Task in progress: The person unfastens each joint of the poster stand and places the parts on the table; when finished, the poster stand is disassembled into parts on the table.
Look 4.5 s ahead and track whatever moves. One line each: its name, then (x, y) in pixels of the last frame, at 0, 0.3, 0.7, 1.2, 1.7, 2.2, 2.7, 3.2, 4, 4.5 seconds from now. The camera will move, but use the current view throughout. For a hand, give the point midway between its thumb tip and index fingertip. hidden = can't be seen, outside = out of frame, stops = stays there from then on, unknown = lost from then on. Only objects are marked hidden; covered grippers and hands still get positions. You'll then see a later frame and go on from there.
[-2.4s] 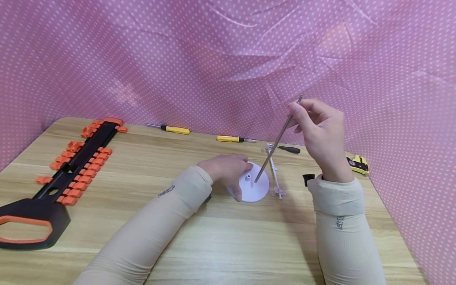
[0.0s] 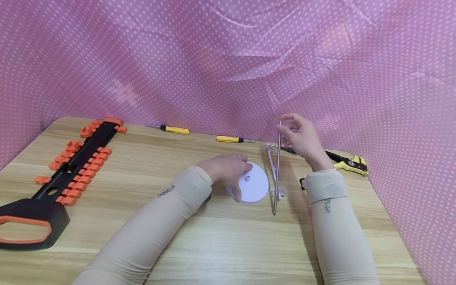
silver metal rod: (278, 167) (277, 168) (277, 170) (274, 172) (271, 178) (269, 184) (269, 188) (270, 192) (271, 193) (274, 192)
right hand: (274, 125) (273, 126) (272, 128) (270, 131) (264, 139) (260, 145) (259, 149) (257, 154) stops

